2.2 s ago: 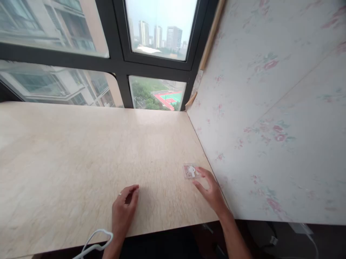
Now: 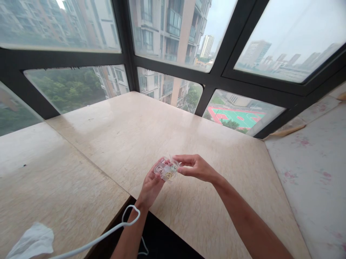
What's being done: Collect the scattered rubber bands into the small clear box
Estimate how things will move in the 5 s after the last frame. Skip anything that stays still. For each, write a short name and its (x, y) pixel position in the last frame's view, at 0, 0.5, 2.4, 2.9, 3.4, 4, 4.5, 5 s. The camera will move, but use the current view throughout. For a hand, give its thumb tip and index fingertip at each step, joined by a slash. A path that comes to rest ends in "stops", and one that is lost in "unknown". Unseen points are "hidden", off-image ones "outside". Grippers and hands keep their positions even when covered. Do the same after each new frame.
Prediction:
small clear plastic box: (168, 171) (138, 146) (270, 218) (277, 225) stops
clear box lid: (174, 163) hidden (278, 202) (267, 195) stops
left hand: (159, 172)/(163, 158) (132, 139)/(137, 138) (264, 229)/(266, 206) (268, 229)/(264, 198) (174, 146)/(166, 138) (177, 141)/(170, 133) (183, 144)/(183, 139) (161, 142)/(160, 142)
right hand: (178, 170)/(172, 161) (223, 187)/(218, 180) (280, 204)/(292, 198) (295, 212)/(302, 202) (240, 233)/(233, 221) (234, 229)/(228, 221) unknown

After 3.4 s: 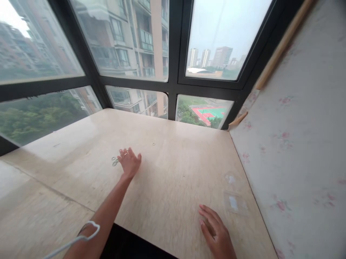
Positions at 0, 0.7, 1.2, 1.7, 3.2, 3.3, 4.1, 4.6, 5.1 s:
left hand: (142, 155)/(134, 148) (148, 148)/(142, 143) (154, 151)/(155, 146) (131, 154)/(132, 153) (147, 150)/(144, 150) (148, 149)/(145, 152) (113, 151)/(113, 146) (131, 161)/(130, 157) (113, 156)/(114, 156)

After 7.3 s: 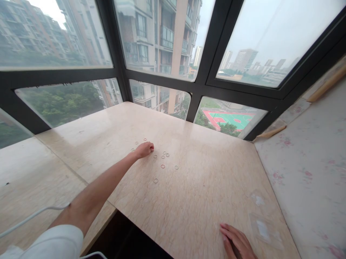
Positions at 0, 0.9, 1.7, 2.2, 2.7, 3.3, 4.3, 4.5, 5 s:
left hand: (153, 150)/(153, 151) (149, 151)/(149, 151) (134, 143)/(135, 143) (169, 158)/(170, 152) (155, 142)/(157, 139) (166, 173)/(165, 159) (147, 164)/(145, 156) (137, 162)/(131, 156) (127, 164)/(130, 162)

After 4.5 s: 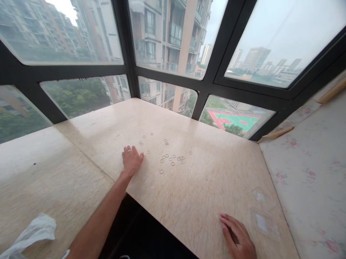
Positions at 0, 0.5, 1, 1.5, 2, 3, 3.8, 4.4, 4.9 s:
left hand: (145, 153)/(139, 147) (136, 154)/(138, 153) (142, 153)/(141, 154) (141, 149)/(140, 149) (158, 152)/(159, 152) (178, 148)/(178, 146) (168, 143)/(170, 142) (152, 139)/(154, 137) (192, 154)/(185, 158)

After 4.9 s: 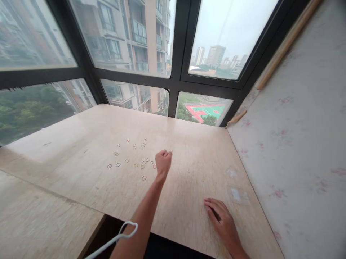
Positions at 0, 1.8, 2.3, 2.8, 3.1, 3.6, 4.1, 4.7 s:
left hand: (170, 153)/(163, 159) (207, 193)/(205, 198) (208, 190)/(202, 195) (205, 198)/(196, 201) (178, 192)/(169, 197) (142, 182)/(141, 181) (142, 179)/(143, 177) (140, 178)/(141, 181)

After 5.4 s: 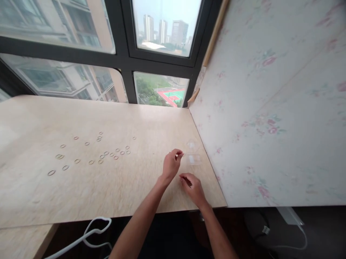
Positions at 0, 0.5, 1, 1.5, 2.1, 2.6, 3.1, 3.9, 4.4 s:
yellow-green rubber band: (117, 150) (117, 150) (117, 150) (117, 150) (124, 148) (188, 150) (190, 153) hidden hidden
left hand: (182, 154)/(182, 154) (184, 149)/(185, 150) (160, 155)/(162, 157) (156, 155)/(159, 158) (155, 154)/(158, 157) (157, 152)/(159, 155) (157, 152)/(158, 155) (125, 143)/(127, 145) (124, 148)/(124, 149)
right hand: (183, 178)/(179, 177) (184, 178)/(180, 177) (163, 164)/(162, 164) (114, 149)/(114, 150) (123, 146)/(122, 147) (188, 151)/(190, 152) (191, 152)/(190, 152) (171, 178)/(169, 180) (171, 179)/(168, 181)

